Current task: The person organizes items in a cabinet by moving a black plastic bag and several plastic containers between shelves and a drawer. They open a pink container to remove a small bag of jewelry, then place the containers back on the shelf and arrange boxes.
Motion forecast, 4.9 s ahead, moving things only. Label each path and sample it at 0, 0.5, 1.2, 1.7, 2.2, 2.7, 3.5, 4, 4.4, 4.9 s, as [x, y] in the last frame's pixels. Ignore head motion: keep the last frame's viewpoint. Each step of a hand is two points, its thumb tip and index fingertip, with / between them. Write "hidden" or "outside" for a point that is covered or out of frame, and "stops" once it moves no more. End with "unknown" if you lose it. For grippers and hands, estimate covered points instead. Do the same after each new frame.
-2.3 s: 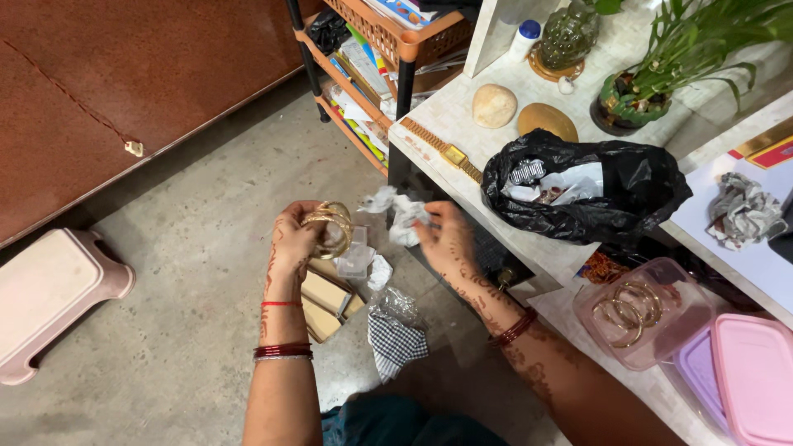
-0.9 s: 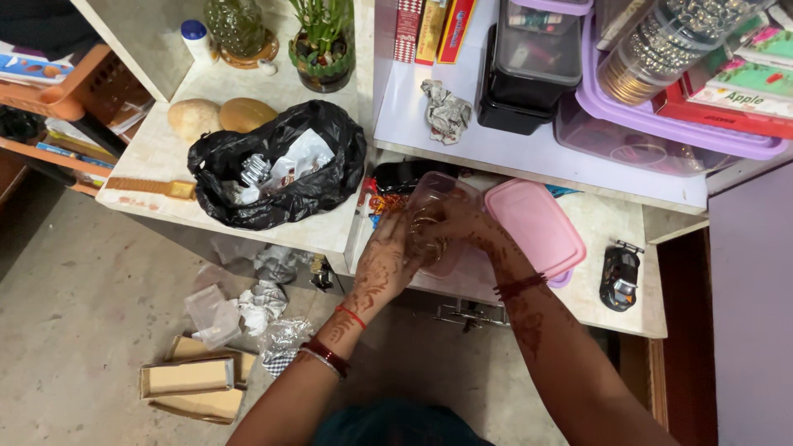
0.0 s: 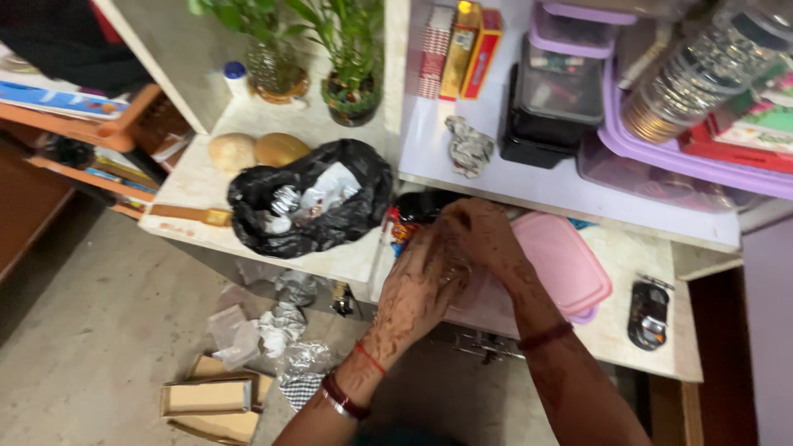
black plastic bag: [310, 198] [319, 211] [314, 211] [310, 213] [310, 216] [295, 230] [301, 215] [310, 219] [301, 218] [321, 226]
crumpled newspaper piece: [278, 224] [291, 227] [304, 229] [305, 230] [304, 209] [316, 168] [294, 291] stops
small clear jewelry packet: [284, 199] [284, 199] [284, 199] hidden hidden hidden hidden hidden [278, 206] [399, 200]
left hand: [452, 282]/[439, 242] [307, 248]/[290, 223] [297, 268]/[274, 256] [281, 266]/[262, 262] [281, 266]/[252, 252] [281, 241]/[213, 199] [212, 273]/[201, 254] [272, 229]/[242, 211] [264, 224]/[240, 209] [265, 219]/[252, 206]
right hand: [445, 221]/[445, 213] [341, 216]/[329, 211] [314, 238]/[285, 222] [287, 243]/[295, 219] [295, 224]/[295, 204] [284, 201]/[281, 175] [295, 209]/[280, 204] [304, 210]/[291, 197] [285, 214]/[275, 191] [416, 199]/[391, 185]

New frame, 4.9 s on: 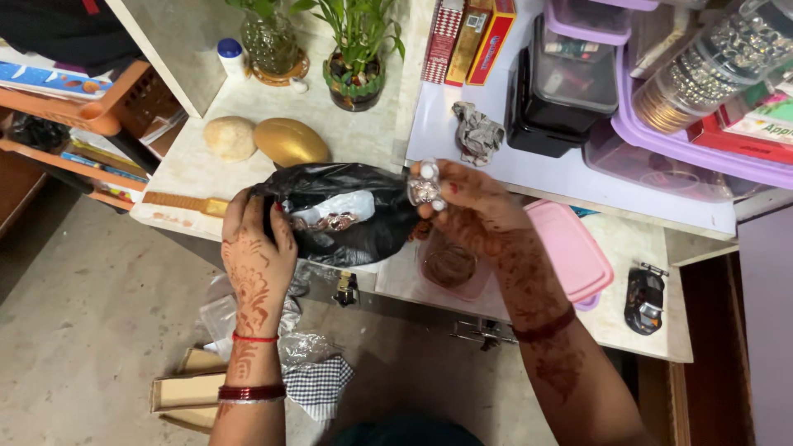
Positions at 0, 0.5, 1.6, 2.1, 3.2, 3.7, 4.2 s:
black plastic bag: [337, 213] [314, 212] [314, 211] [314, 220] [312, 212] stops
small clear jewelry packet: [425, 186] [448, 177] hidden hidden hidden hidden hidden
white jewelry packet: [335, 212] [335, 212] [301, 228] [296, 199] [484, 235] [505, 228] [486, 238]
left hand: [278, 206]/[263, 193] [262, 208]/[232, 196] [283, 228]/[265, 203] [289, 252]/[246, 197] [486, 240]/[480, 194] [507, 254]/[511, 209] [473, 274]/[481, 236]
right hand: [443, 184]/[415, 170] [457, 183]/[445, 163] [312, 226]/[292, 206] [325, 206]/[318, 198] [492, 249]/[489, 250] [522, 217]/[509, 217] [497, 229]/[509, 206]

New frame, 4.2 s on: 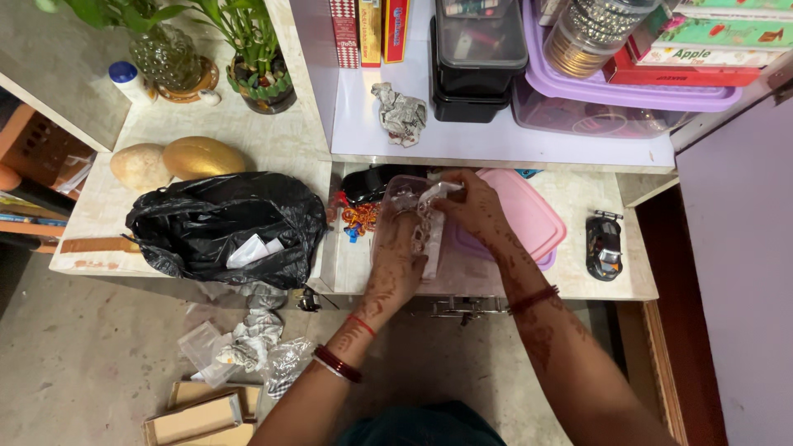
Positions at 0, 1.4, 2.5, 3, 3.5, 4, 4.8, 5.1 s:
black plastic bag: [228, 229] [223, 232] [267, 226] [233, 261] [157, 372] [196, 346] stops
translucent pink container: [411, 227] [411, 227] [411, 227] [411, 227] [411, 227] [406, 235] [400, 241] [409, 248]
pink plastic lid: [520, 216] [520, 216] [520, 216] [520, 216] [520, 216] [520, 216] [504, 218] [527, 226]
white jewelry packet: [431, 217] [417, 229] stops
small white paper slip: [254, 250] [254, 250] [212, 238] [221, 422] [221, 422] [221, 422] [221, 422] hidden
left hand: [419, 256]/[416, 217] [261, 244]/[250, 237] [261, 277]/[244, 249] [215, 296]/[218, 268] [151, 365]/[129, 354] [382, 243]/[375, 209] [375, 240]/[367, 242] [373, 254]/[365, 233]
right hand: [436, 206]/[444, 181] [273, 224]/[261, 215] [187, 255]/[175, 222] [257, 231]/[249, 222] [245, 237]/[245, 231] [427, 197]/[434, 187] [514, 247]/[507, 190] [562, 219]/[531, 190]

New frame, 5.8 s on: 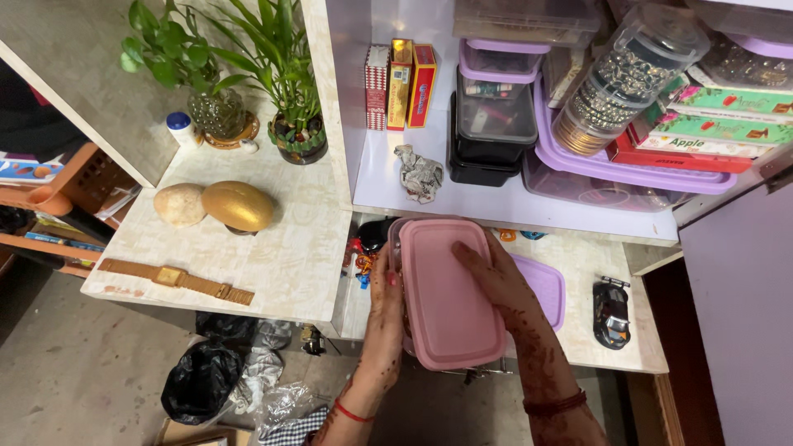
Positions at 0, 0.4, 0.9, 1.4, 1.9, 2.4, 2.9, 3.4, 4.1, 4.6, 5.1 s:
translucent pink container: [428, 292] [441, 301] [436, 302] [437, 303] [444, 300] [448, 308] [457, 250] [465, 210] [480, 201] [486, 202] [517, 173]
pink plastic lid: [451, 292] [450, 297] [441, 298] [444, 299] [448, 296] [450, 305] [460, 244] [465, 202] [483, 187] [489, 185] [528, 151]
left hand: [394, 274]/[387, 244] [431, 288]/[396, 248] [430, 297]/[384, 241] [421, 286]/[386, 255] [424, 283]/[398, 242] [429, 235]/[422, 237] [407, 168]/[424, 182] [464, 214]/[423, 185] [467, 195]/[442, 164] [464, 191]/[446, 164] [465, 129]/[460, 135]
right hand: [460, 246]/[456, 228] [459, 248]/[456, 233] [469, 253]/[453, 255] [477, 245]/[458, 248] [480, 241]/[458, 246] [473, 228]/[452, 228] [486, 228]/[478, 223] [519, 216]/[497, 207] [516, 208]/[500, 198] [526, 211]/[508, 197] [553, 195]/[535, 181]

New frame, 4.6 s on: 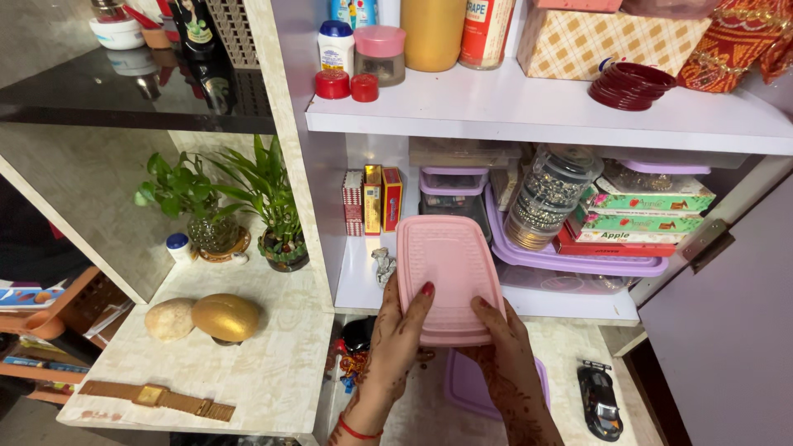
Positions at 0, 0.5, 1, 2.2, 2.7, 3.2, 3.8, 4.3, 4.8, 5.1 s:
translucent pink container: [449, 295] [472, 269] [476, 257] [525, 296] [636, 353] [595, 355] [491, 348] [413, 319] [379, 276] [379, 274]
pink plastic lid: [450, 280] [478, 250] [479, 239] [534, 282] [650, 336] [603, 339] [498, 332] [415, 302] [379, 263] [378, 261]
clear flat necklace box: [462, 152] [462, 152] [462, 152] [443, 204] [467, 374] [498, 379] [482, 387] stops
crumpled newspaper ball: [383, 264] [383, 264] [383, 264] hidden hidden hidden [393, 274] [345, 334] [353, 325] [361, 318]
left hand: [427, 288]/[413, 264] [424, 236]/[425, 238] [423, 184]/[426, 201] [372, 226]/[378, 220] [399, 372]/[404, 358] [456, 376]/[440, 356] [403, 291]/[396, 263] [344, 347]/[341, 322] [361, 324]/[352, 305] [374, 313]/[359, 301]
right hand: [482, 300]/[470, 288] [503, 285]/[490, 274] [501, 268]/[498, 266] [603, 307]/[583, 286] [738, 386]/[713, 350] [690, 369]/[671, 345] [563, 345]/[542, 334] [454, 326]/[443, 315] [395, 285]/[401, 286] [391, 288]/[411, 285]

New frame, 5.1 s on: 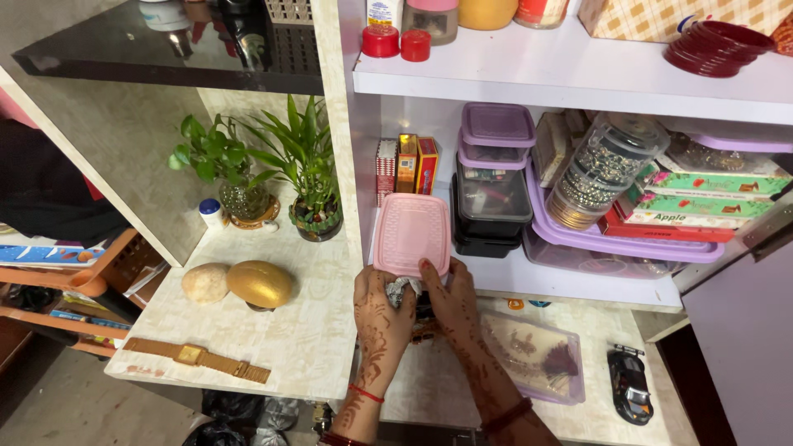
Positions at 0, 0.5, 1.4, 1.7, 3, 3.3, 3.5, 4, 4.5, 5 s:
translucent pink container: [413, 248] [408, 242] [414, 242] [422, 244] [422, 226] stops
pink plastic lid: [413, 234] [407, 230] [412, 230] [420, 232] [421, 213] stops
crumpled newspaper ball: [400, 291] [397, 284] [405, 274] [408, 271] [375, 253] [401, 251] [414, 250] [410, 248] [410, 257] [297, 347]
left hand: [409, 286]/[394, 274] [409, 281]/[391, 273] [416, 279]/[410, 251] [416, 277]/[410, 251] [410, 248]/[406, 227] [411, 254]/[404, 215] [413, 254]/[386, 214] [411, 251]/[374, 221] [411, 262]/[389, 228] [296, 355]/[284, 332]
right hand: [425, 262]/[444, 260] [408, 227]/[438, 198] [374, 188]/[381, 137] [388, 184]/[395, 142] [406, 173]/[413, 121] [395, 170]/[401, 120] [394, 172]/[403, 123] [390, 172]/[405, 123] [414, 179]/[433, 150] [355, 318]/[353, 316]

